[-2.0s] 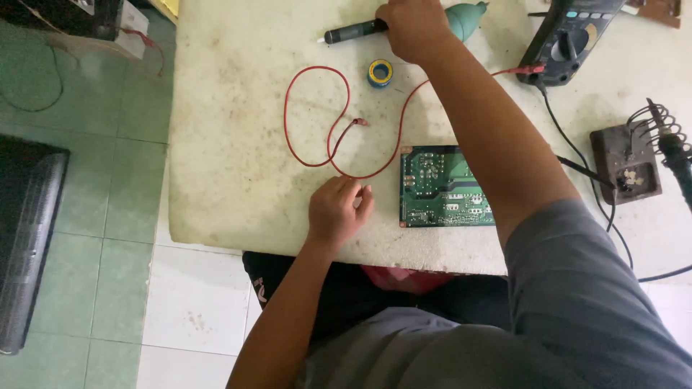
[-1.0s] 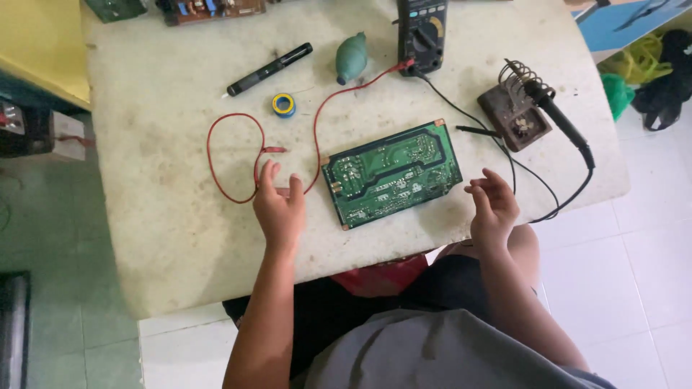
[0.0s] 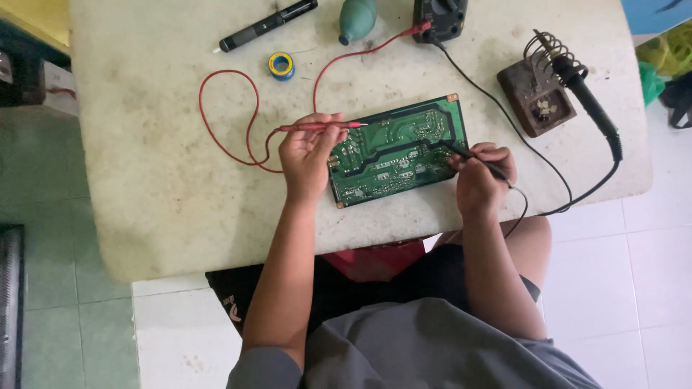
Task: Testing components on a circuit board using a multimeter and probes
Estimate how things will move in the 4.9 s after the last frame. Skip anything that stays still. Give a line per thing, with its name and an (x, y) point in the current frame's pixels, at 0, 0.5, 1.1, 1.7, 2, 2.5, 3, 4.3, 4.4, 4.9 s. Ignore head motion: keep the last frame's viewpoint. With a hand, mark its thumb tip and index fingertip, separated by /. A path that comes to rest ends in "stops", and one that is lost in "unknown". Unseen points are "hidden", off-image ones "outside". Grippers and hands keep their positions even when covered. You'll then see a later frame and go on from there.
red multimeter probe: (322, 126) (346, 119) (353, 126) (357, 126) stops
black multimeter probe: (476, 161) (437, 149) (432, 151) stops
left hand: (336, 127)/(331, 119) (362, 121)/(350, 120) (370, 131)/(367, 125) (372, 129)/(371, 125) stops
right hand: (469, 158)/(482, 162) (420, 156)/(430, 163) (425, 160)/(435, 171) stops

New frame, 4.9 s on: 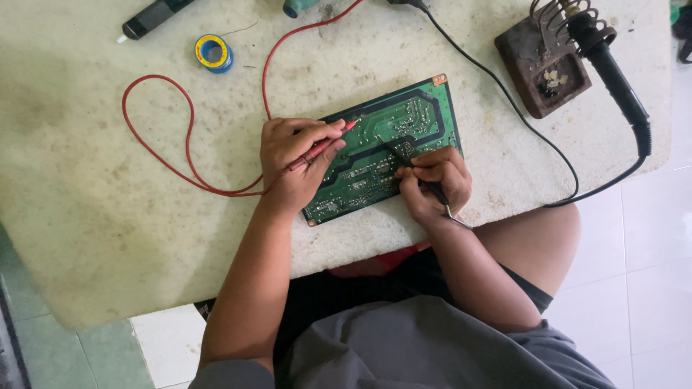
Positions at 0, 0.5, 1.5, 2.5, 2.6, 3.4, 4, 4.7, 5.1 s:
black multimeter probe: (416, 171) (417, 172) (418, 173) (407, 175) (407, 175) (408, 175) (499, 132) (469, 136) (470, 136)
left hand: (342, 137)/(341, 135) (341, 139)/(341, 137) (344, 150)/(339, 152) stops
right hand: (408, 166)/(417, 178) (408, 167)/(417, 178) (408, 168)/(418, 178) (395, 172)/(406, 179) (395, 172)/(406, 179) (396, 171)/(406, 179) (499, 134)/(512, 136) (463, 139)/(480, 140) (461, 138)/(478, 140)

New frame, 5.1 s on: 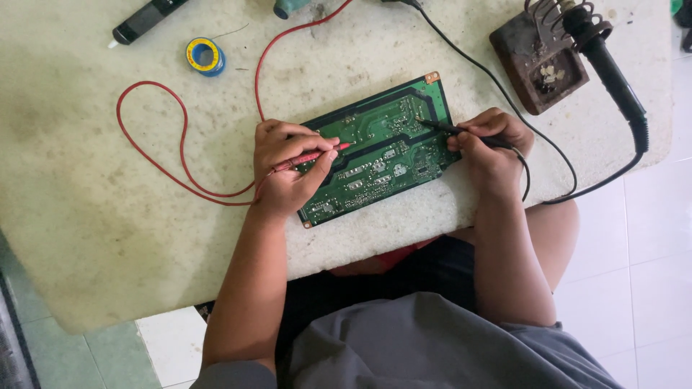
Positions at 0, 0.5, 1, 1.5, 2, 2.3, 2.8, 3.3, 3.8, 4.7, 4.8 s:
red multimeter probe: (311, 157) (311, 155) (312, 156) (312, 156) (296, 145) (303, 146) stops
black multimeter probe: (467, 133) (468, 133) (468, 133) (467, 134) (465, 132) (466, 133) (467, 133) (467, 132) (467, 132) (482, 134) (487, 131)
left hand: (335, 149)/(330, 153) (335, 149)/(331, 153) (334, 150)/(330, 153) (334, 150)/(330, 152) (318, 139)/(315, 140) (327, 138)/(322, 136) stops
right hand: (459, 135)/(475, 137) (460, 134)/(476, 136) (461, 133)/(477, 136) (461, 133)/(477, 136) (459, 135)/(474, 137) (461, 134)/(475, 135) (460, 134)/(474, 135) (459, 134)/(475, 135) (459, 134)/(474, 134) (477, 134)/(491, 133) (479, 135)/(493, 132)

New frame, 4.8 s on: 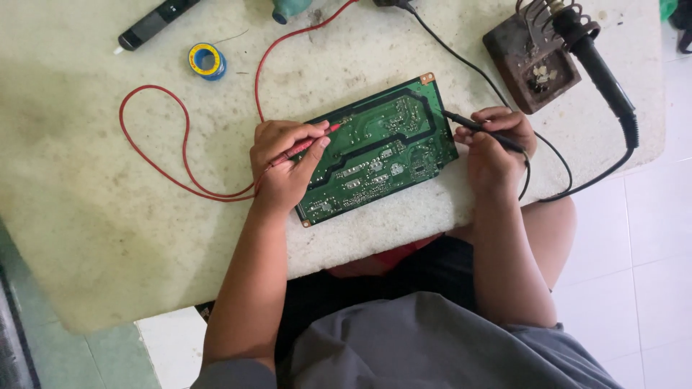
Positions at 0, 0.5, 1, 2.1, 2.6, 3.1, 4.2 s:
red multimeter probe: (304, 145) (305, 145) (304, 145) (351, 188) stops
black multimeter probe: (482, 131) (472, 145) stops
left hand: (328, 136)/(324, 134) (328, 137)/(322, 133) (329, 137)/(324, 133) (371, 181)/(369, 178) stops
right hand: (474, 134)/(488, 131) (463, 142)/(478, 150) (462, 143)/(476, 148) stops

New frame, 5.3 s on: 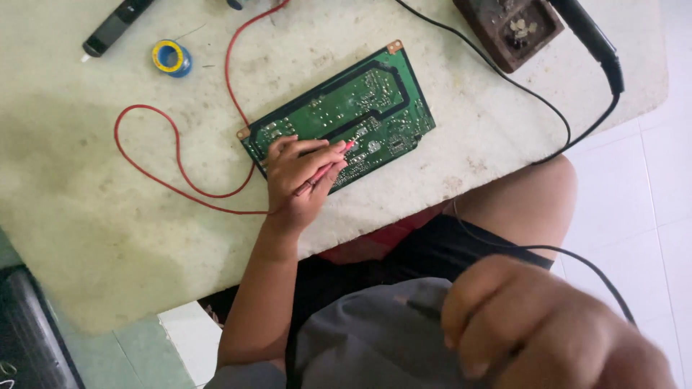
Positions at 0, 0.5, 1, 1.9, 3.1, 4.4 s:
red multimeter probe: (323, 170) (324, 169) (323, 170) (323, 171) (323, 170) (247, 215)
black multimeter probe: (438, 317) (437, 345) (435, 380) (415, 137) (398, 142) (444, 140)
green circuit board: (338, 120) (338, 120) (338, 120) (338, 120) (338, 120) (349, 174)
left hand: (344, 158)/(343, 157) (346, 160)/(343, 157) (345, 162)/(343, 158) (345, 160)/(342, 158) (344, 160)/(341, 160) (256, 201)/(254, 204)

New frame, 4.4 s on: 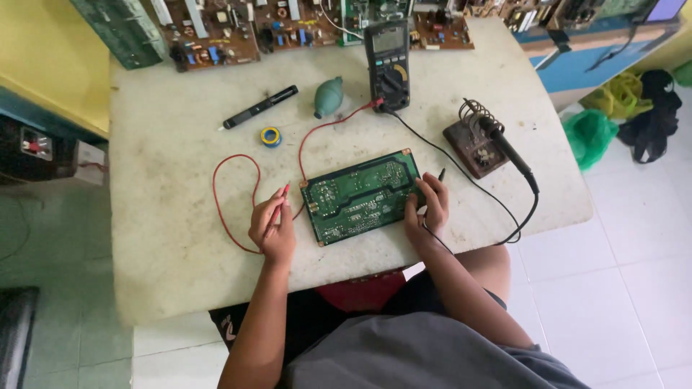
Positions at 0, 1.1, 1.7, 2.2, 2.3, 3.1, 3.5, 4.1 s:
red multimeter probe: (277, 207) (263, 170) (256, 168) (248, 149) (247, 145) stops
black multimeter probe: (435, 189) (430, 179) (469, 168) (458, 138) (454, 135) (454, 142) stops
green circuit board: (363, 197) (351, 172) stops
left hand: (286, 200)/(285, 201) (271, 162)/(270, 159) (265, 158)/(263, 155) (256, 144)/(253, 147) (254, 142)/(253, 147) (299, 190)/(286, 173) (303, 182)/(293, 163) (311, 187)/(293, 160)
right hand: (413, 194)/(418, 180) (423, 175)/(426, 161) (466, 167)/(481, 168) (459, 126)/(458, 130) (454, 126)/(450, 132) (420, 170)/(426, 155) (413, 169)/(418, 149) (421, 170)/(423, 150)

